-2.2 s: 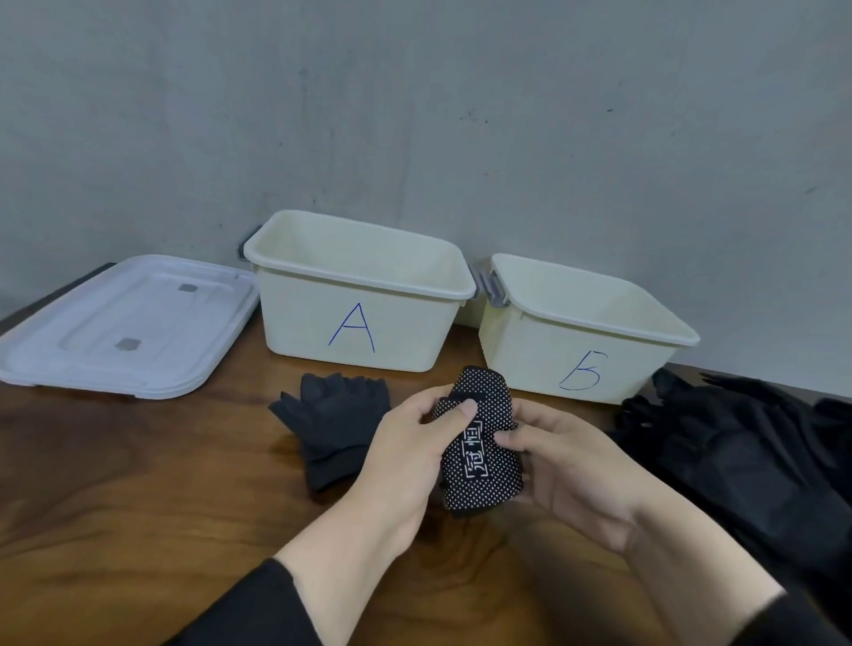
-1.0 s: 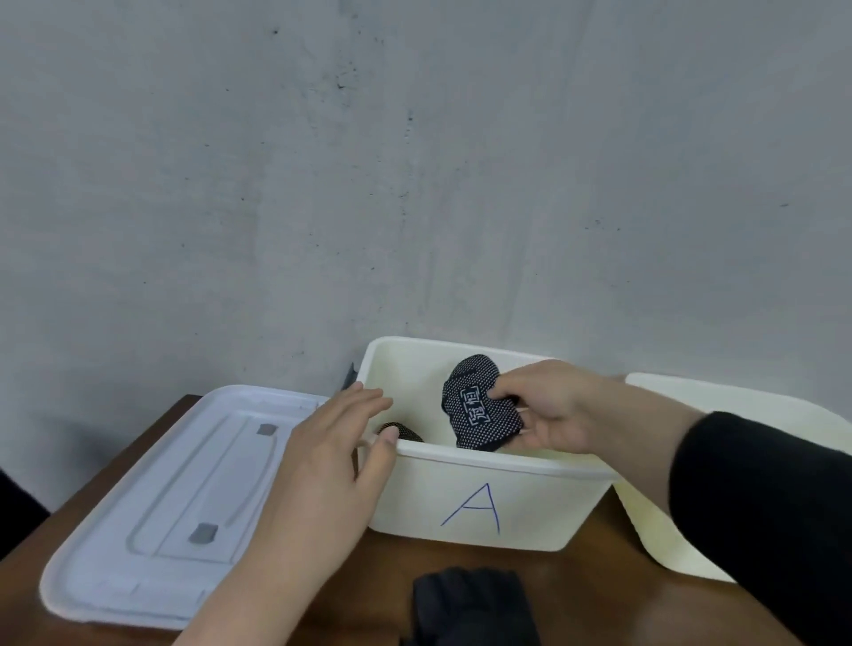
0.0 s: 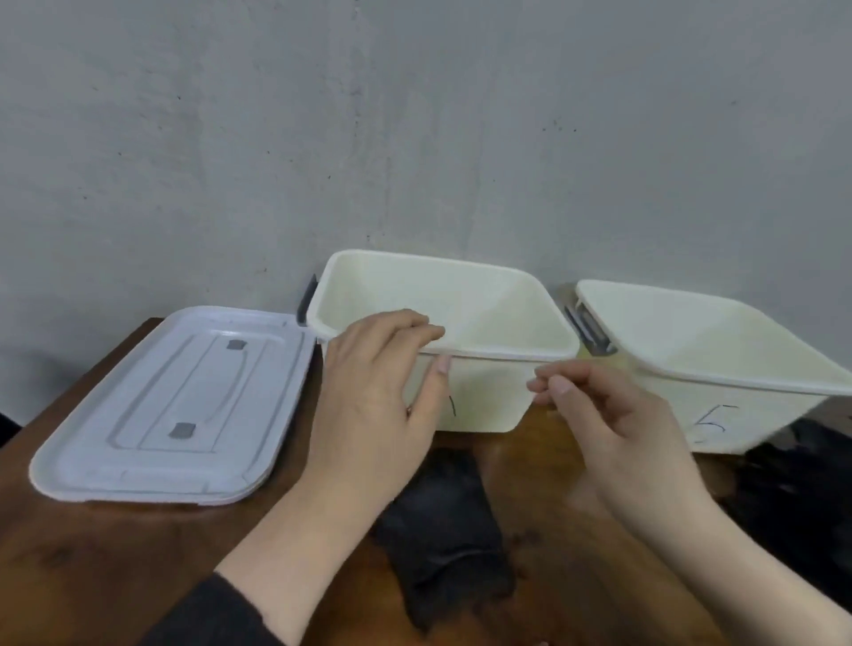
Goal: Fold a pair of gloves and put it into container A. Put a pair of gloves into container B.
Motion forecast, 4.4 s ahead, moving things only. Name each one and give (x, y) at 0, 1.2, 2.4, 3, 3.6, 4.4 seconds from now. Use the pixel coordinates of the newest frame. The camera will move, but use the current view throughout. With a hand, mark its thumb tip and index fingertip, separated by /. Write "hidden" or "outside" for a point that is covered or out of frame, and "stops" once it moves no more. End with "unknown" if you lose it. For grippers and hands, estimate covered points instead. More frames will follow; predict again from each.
black fingerless glove: (442, 535) (442, 535) (444, 513) (452, 486) (703, 529) (572, 559)
black fingerless glove: hidden hidden (602, 582) (591, 617) (583, 596) (639, 573)
left hand: (437, 355)/(438, 332) (734, 611)/(727, 580) (475, 597)/(469, 536) (454, 526)/(459, 513) (561, 622)/(539, 564) (563, 602)/(557, 557)
right hand: (555, 381)/(534, 379) outside outside/(571, 565) outside/(589, 598) (751, 544)/(732, 526) outside/(581, 583)

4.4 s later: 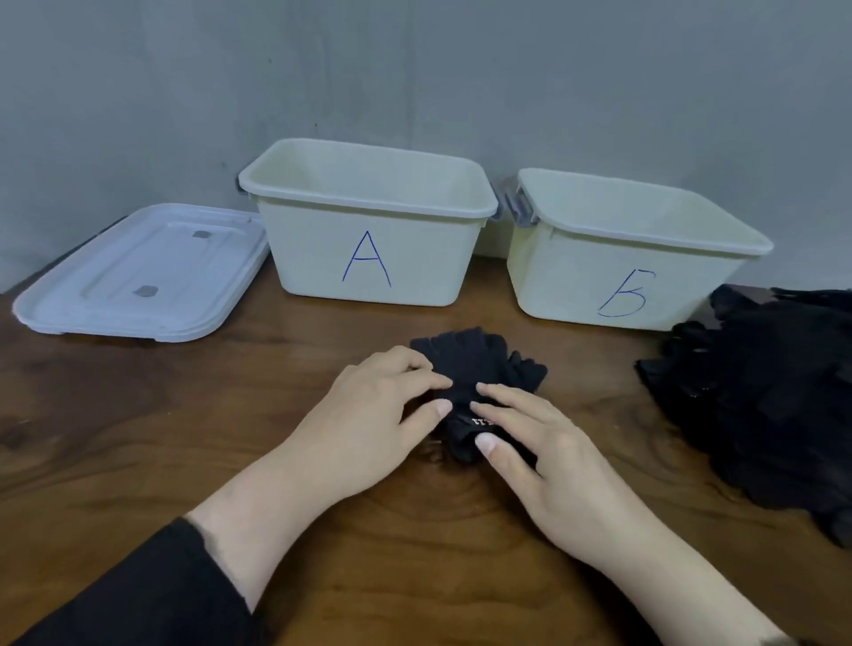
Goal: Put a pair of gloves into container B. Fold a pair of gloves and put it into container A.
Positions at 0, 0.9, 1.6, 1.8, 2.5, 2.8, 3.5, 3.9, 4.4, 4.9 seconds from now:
black fingerless glove: (469, 380) (493, 389) (476, 391) (543, 357) (662, 169) (580, 220) (592, 206) hidden hidden hidden
black fingerless glove: (513, 376) (508, 372) (480, 368) (542, 337) (662, 180) (575, 225) hidden hidden hidden hidden
left hand: (446, 397)/(454, 376) (451, 370)/(425, 305) (445, 346)/(451, 341) (452, 338)/(456, 358) (549, 255)/(549, 230) (549, 257)/(548, 229) (600, 305)/(605, 299) (635, 421)/(638, 392) (635, 430)/(640, 403) (627, 418)/(632, 392)
right hand: (487, 430)/(469, 391) (532, 410)/(527, 380) (545, 381)/(553, 337) (614, 341)/(617, 308) (689, 131)/(689, 118) (598, 202)/(614, 213) (623, 329)/(609, 322) (679, 427)/(658, 412) (828, 320)/(815, 307) (811, 332)/(808, 312)

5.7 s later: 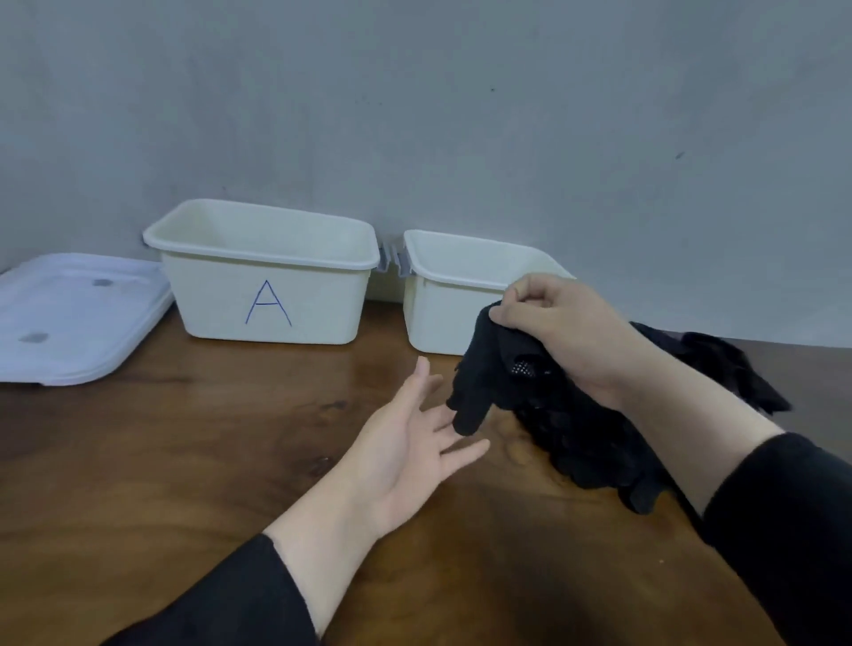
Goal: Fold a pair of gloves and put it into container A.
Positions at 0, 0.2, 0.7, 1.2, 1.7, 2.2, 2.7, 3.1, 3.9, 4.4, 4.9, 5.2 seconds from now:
black knit full-finger glove: (495, 366) (419, 389) (352, 408) (349, 399) stops
black glove with dotted palm and logo: hidden hidden hidden (583, 398) (598, 394) (594, 365) (453, 399) (413, 434) (454, 379) (383, 336) (336, 325) (341, 394)
left hand: (433, 362)/(447, 366) (397, 380)/(387, 351) (297, 384)/(307, 369) (358, 436)/(359, 442) (446, 445)/(453, 429) (423, 434)/(432, 420) (408, 404)/(420, 389) (395, 407)/(403, 393) (318, 364)/(344, 370) (274, 349)/(301, 366) (267, 343)/(290, 369) (306, 385)/(313, 386)
right hand: (486, 313)/(504, 319) (431, 346)/(425, 356) (387, 449)/(395, 426) (398, 433)/(392, 436) (589, 392)/(596, 373) (613, 317)/(615, 333) (486, 349)/(460, 385) (472, 377)/(469, 388) (483, 306)/(463, 305) (407, 275)/(419, 277) (366, 347)/(365, 342) (352, 443)/(352, 429)

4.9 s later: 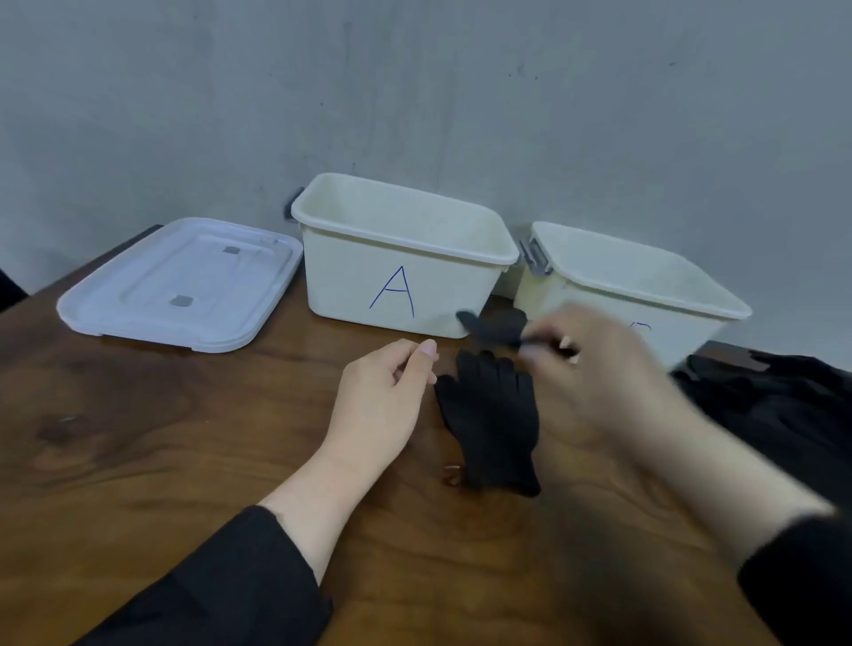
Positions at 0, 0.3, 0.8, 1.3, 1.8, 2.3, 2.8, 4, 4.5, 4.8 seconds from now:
black knit full-finger glove: (493, 420) (493, 420) (489, 420) (487, 421) (484, 422) (396, 415) hidden hidden hidden hidden
black glove with dotted palm and logo: (503, 330) (492, 405) (492, 413) (494, 417) (479, 412) (395, 406) stops
black knit glove with dotted palm: hidden hidden hidden hidden hidden hidden (806, 478) (788, 456) outside (812, 482)
left hand: (423, 340)/(439, 369) (446, 386)/(449, 386) (458, 425)/(452, 397) (452, 383)/(444, 347) (443, 370)/(453, 339) (348, 361)/(349, 336) (558, 446)/(559, 425) (620, 456)/(624, 442) (633, 453)/(635, 439) (673, 423)/(668, 396)
right hand: (523, 355)/(522, 350) (499, 459)/(491, 439) (511, 442)/(503, 442) (518, 439)/(519, 403) (499, 439)/(497, 400) (426, 433)/(422, 397) (583, 467)/(570, 456) (766, 447)/(751, 410) outside (772, 357)/(805, 391)

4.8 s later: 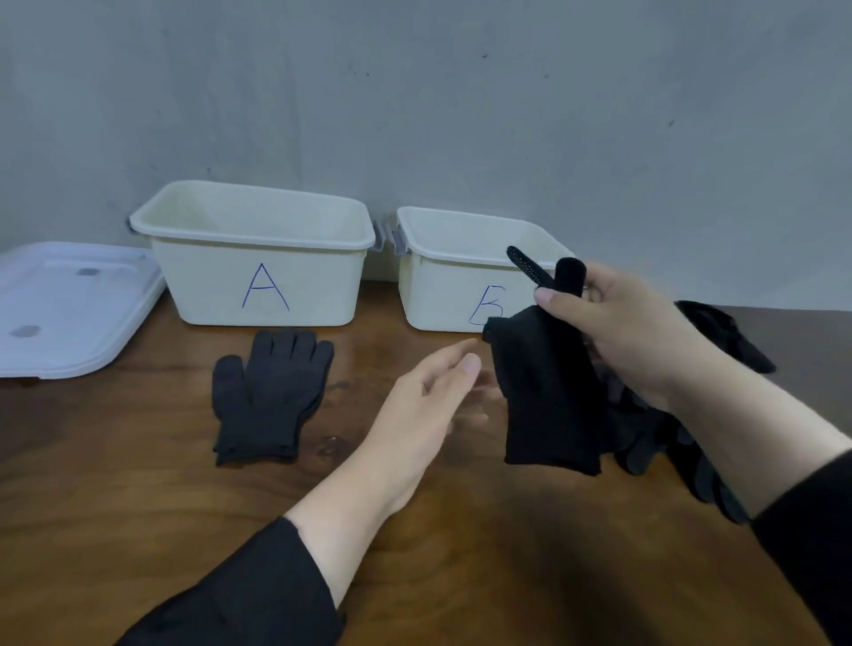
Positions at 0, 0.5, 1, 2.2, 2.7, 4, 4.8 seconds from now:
black glove with dotted palm and logo: (269, 396) (269, 396) (269, 396) (302, 387) (423, 354) (407, 393) (404, 395)
black knit glove with dotted palm: (549, 380) (447, 354) (410, 392) (383, 401) (383, 401) (394, 397) (398, 400)
left hand: (475, 358)/(482, 339) (404, 330)/(394, 285) (408, 435)/(414, 426) (305, 340)/(306, 351) (325, 352)/(345, 352) (381, 430)/(389, 378) (399, 439)/(403, 412)
right hand: (536, 292)/(551, 313) (434, 292)/(444, 273) (437, 415)/(434, 410) (388, 373)/(374, 362) (444, 292)/(431, 287) (412, 442)/(397, 437) (421, 446)/(418, 439)

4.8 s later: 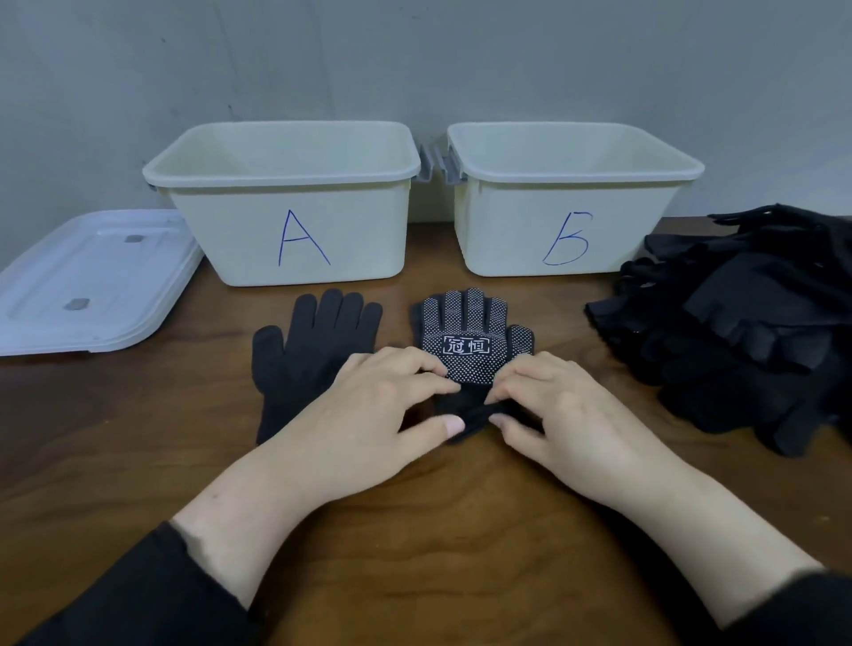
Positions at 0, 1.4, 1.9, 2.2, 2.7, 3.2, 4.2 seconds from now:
black glove with dotted palm and logo: (469, 357) (465, 352) (472, 374) (476, 355) (486, 364) (456, 343) (370, 61)
black knit glove with dotted palm: (459, 369) (458, 361) (471, 376) (477, 354) (484, 361) (448, 339) (355, 51)
left hand: (464, 417)/(467, 379) (450, 390)/(458, 342) (448, 379)/(459, 347) (435, 338)/(439, 302) (450, 367)/(464, 335) (400, 304)/(410, 304) (187, 142)/(200, 154)
right hand: (492, 420)/(487, 410) (495, 399)/(479, 365) (503, 388)/(492, 373) (497, 335)/(490, 329) (458, 347)/(451, 331) (444, 318)/(447, 313) (372, 28)/(370, 42)

